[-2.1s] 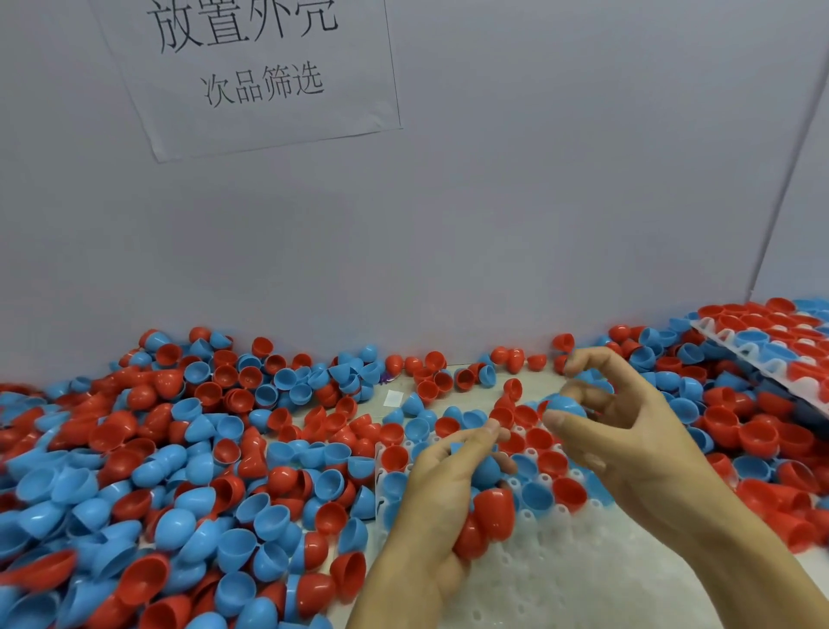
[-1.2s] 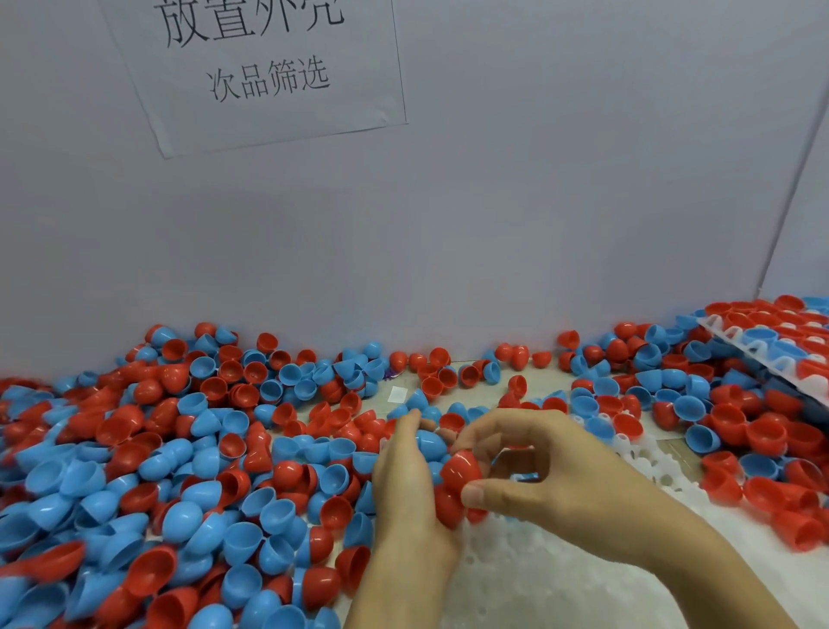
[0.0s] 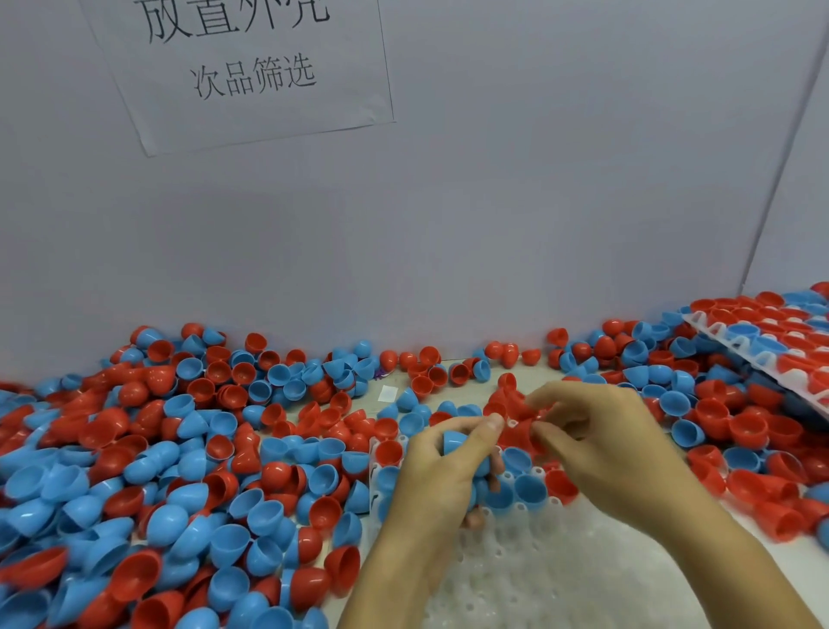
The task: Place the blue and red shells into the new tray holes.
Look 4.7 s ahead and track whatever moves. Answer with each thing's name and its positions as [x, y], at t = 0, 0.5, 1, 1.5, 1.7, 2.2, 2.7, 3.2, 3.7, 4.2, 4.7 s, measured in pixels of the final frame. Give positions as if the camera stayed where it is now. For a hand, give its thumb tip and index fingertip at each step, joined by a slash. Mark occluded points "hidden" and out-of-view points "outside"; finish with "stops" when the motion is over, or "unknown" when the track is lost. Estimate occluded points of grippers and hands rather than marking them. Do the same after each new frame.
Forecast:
handful of blue shells: [464, 451] [448, 456] [458, 454] [460, 456] [464, 455] [458, 464] [467, 478] [324, 437] [458, 446] [462, 438] [443, 456]
pair of red shells: [525, 421] [623, 443] [618, 462] stops
blue shell: hidden hidden hidden hidden hidden [503, 383] [492, 419] [203, 370] [104, 429] stops
left hand: [500, 413]/[504, 437] [453, 402]/[482, 410] [444, 391]/[477, 406] [475, 425]/[492, 406] [485, 433]/[497, 388] [489, 422]/[496, 412] [487, 422]/[492, 422] [284, 376]/[327, 373] [460, 395]/[480, 397] [452, 398]/[468, 397] [457, 396]/[476, 405]
right hand: [528, 422]/[514, 416] [625, 444]/[608, 430] [598, 427]/[575, 407] [468, 450]/[451, 402] [478, 422]/[464, 404] [508, 394]/[508, 372] [494, 428]/[490, 403] [516, 419]/[508, 408] [454, 441]/[460, 418] [460, 471]/[458, 431] [525, 395]/[507, 380]

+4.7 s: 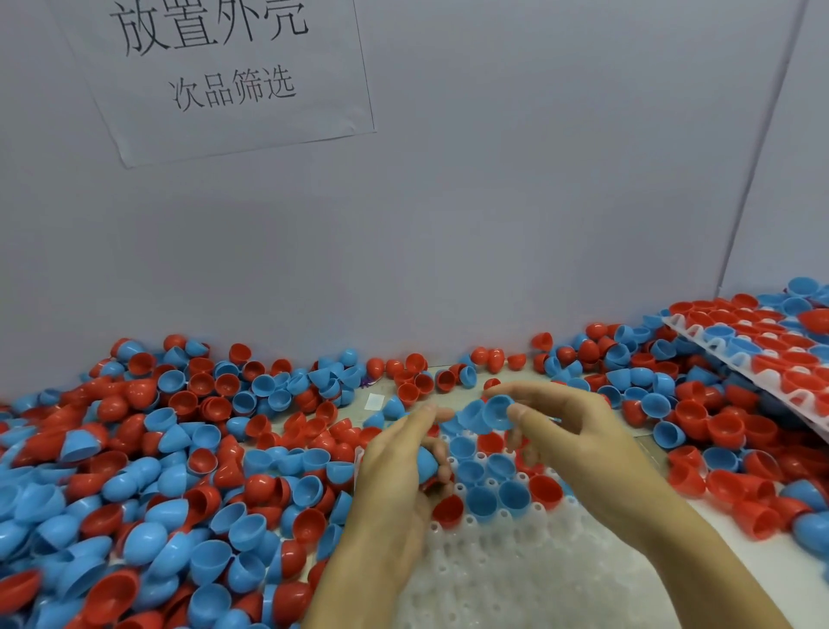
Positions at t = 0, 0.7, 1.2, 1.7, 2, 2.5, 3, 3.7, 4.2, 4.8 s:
handful of blue shells: [426, 464] [416, 448] [460, 453] [464, 453] [472, 447] [450, 446] [416, 451] [396, 604] [394, 603] [388, 588]
pair of blue shells: [487, 414] [522, 414] [543, 413] [623, 453] [622, 457] [628, 461] stops
handful of mostly blue shells: hidden hidden hidden hidden hidden hidden [337, 385] [337, 385] [337, 385] [341, 368]
left hand: [439, 404]/[459, 412] [436, 416]/[442, 438] [495, 415]/[499, 428] [458, 434]/[468, 422] [445, 427]/[473, 419] [429, 433]/[431, 429] [424, 458]/[411, 433] [367, 568]/[382, 569] [372, 553]/[392, 532] [369, 366]/[321, 347]
right hand: [505, 402]/[487, 387] [480, 404]/[481, 402] [542, 414]/[537, 397] [643, 464]/[615, 438] [636, 465]/[608, 445] [615, 426]/[595, 426] [426, 444]/[414, 451] [448, 443]/[433, 437] [449, 447]/[439, 440] [484, 426]/[476, 420]

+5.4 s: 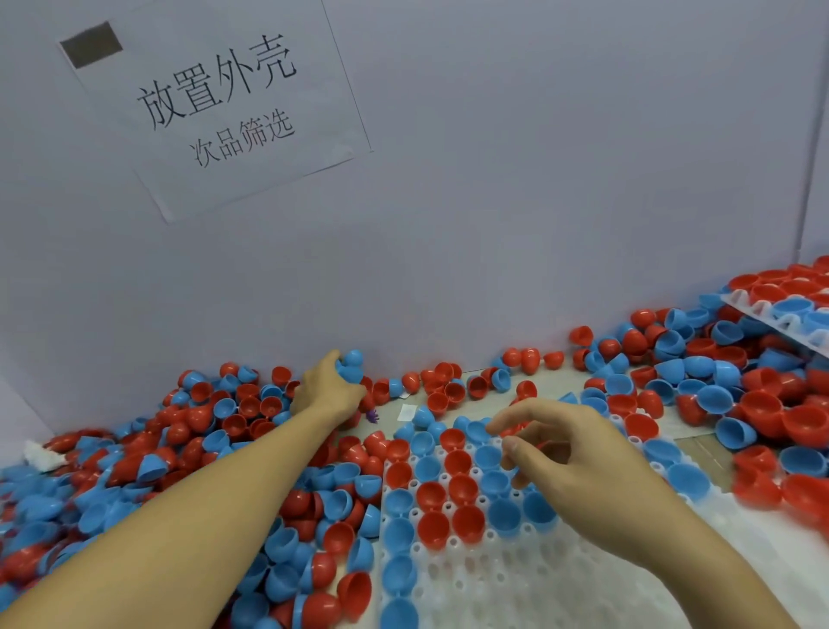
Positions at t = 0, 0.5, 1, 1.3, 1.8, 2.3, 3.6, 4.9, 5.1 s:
handful of mostly blue shells: [347, 371] [323, 355] [423, 457] [417, 470] [379, 470] [360, 470] [382, 471] stops
pair of blue shells: hidden hidden hidden [472, 425] [462, 455] [404, 466] [426, 597] stops
left hand: [358, 390]/[348, 372] [347, 364]/[332, 358] [458, 473]/[439, 472] [472, 477]/[458, 455] [433, 454]/[419, 440] [411, 447]/[397, 438] [416, 469]/[410, 462] [415, 456]/[402, 443] [417, 454]/[401, 442]
right hand: [496, 436]/[483, 429] [488, 443]/[476, 436] [461, 414]/[451, 401] [483, 413]/[468, 399] [479, 421]/[475, 421] [415, 457]/[404, 443] [349, 510]/[352, 454] [434, 463]/[419, 451] [442, 457]/[419, 445]

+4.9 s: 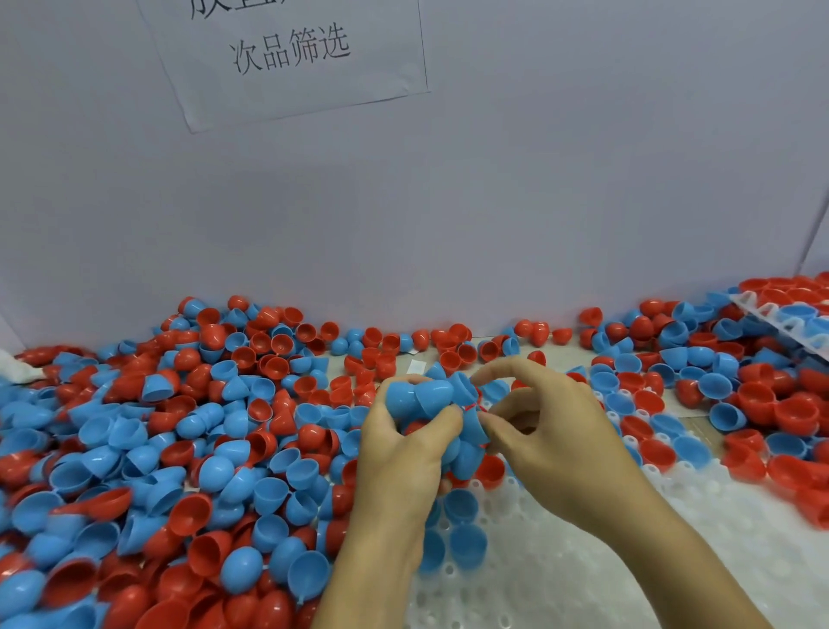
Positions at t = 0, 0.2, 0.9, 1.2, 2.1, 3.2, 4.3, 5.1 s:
handful of mostly blue shells: [437, 410] [440, 409] [402, 412] [407, 414] [429, 423] [431, 419] [430, 420] [435, 413]
pair of blue shells: hidden hidden hidden hidden [476, 387] [548, 503] [545, 521] [545, 521]
pair of blue shells: hidden hidden hidden hidden hidden hidden [486, 388] [501, 443]
pair of red shells: hidden hidden hidden [406, 470] [426, 484] hidden [434, 482] hidden
left hand: [455, 402]/[447, 387] [461, 399]/[452, 385] [417, 388]/[401, 375] [427, 386]/[418, 373] [450, 402]/[446, 393] [455, 403]/[446, 385] [459, 394]/[457, 378] [469, 410]/[459, 404]
right hand: [474, 410]/[469, 395] [484, 405]/[467, 390] [505, 514]/[506, 509] [484, 497]/[477, 485] [474, 397]/[474, 385] [542, 500]/[537, 490] [511, 368]/[503, 383] [481, 444]/[467, 417]

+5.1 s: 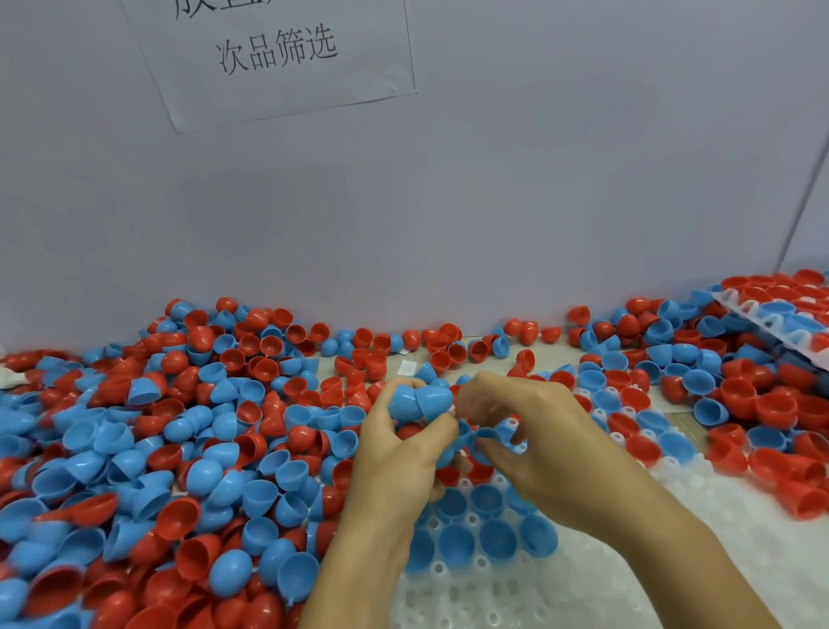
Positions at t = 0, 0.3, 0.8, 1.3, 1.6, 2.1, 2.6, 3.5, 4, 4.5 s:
handful of mostly blue shells: [425, 412] [428, 411] [420, 413] [421, 419] [432, 426] [447, 417] [425, 410] [473, 427] [485, 432] [490, 448]
pair of blue shells: [490, 441] [483, 463] [571, 515] stops
pair of blue shells: hidden hidden hidden hidden hidden [495, 407] [474, 397] [613, 469] [619, 497] [627, 540]
pair of red shells: hidden hidden hidden [425, 478] [423, 470] hidden hidden [467, 465] [486, 473] [471, 474]
left hand: [458, 409]/[449, 403] [460, 411]/[451, 402] [460, 398]/[442, 379] [450, 386]/[442, 378] [428, 381]/[453, 396] [482, 409]/[498, 396] [467, 390]/[467, 402] [480, 366]/[483, 383] [482, 410]/[502, 410] [527, 441]/[515, 412]
right hand: [470, 442]/[456, 416] [472, 451]/[456, 443] [555, 510]/[551, 496] [562, 516]/[553, 499] [554, 501]/[546, 493] [481, 393]/[471, 385] [469, 380]/[489, 385] [596, 464]/[583, 442] [594, 503]/[574, 483] [516, 415]/[502, 412]

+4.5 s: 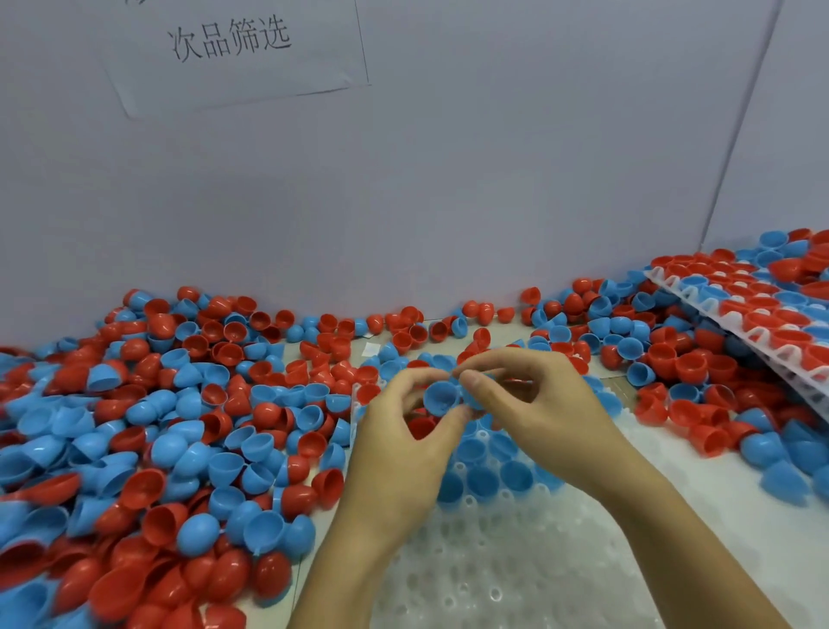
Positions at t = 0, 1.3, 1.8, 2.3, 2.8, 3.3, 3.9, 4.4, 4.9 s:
handful of mostly blue shells: [438, 402] [446, 416] hidden hidden hidden hidden hidden hidden hidden
pair of blue shells: [469, 394] [509, 388] [576, 454] hidden hidden hidden hidden [574, 452] [574, 452]
pair of red shells: [421, 425] hidden [444, 407] [479, 405] [468, 414] [492, 384] [472, 408] [630, 426] [606, 449]
left hand: [469, 394]/[459, 370] [445, 386]/[466, 378] [437, 405]/[435, 372] [475, 424]/[464, 363] [451, 392]/[461, 381] [399, 353]/[402, 341] [458, 394]/[468, 363] [412, 379]/[424, 360] [402, 380]/[419, 365]
right hand: [460, 372]/[448, 370] [510, 389]/[494, 375] [579, 451]/[550, 437] [476, 392]/[459, 378] [485, 384]/[466, 361] [512, 387]/[497, 410] [477, 408]/[456, 392] [617, 424]/[607, 416] [612, 445]/[584, 430]

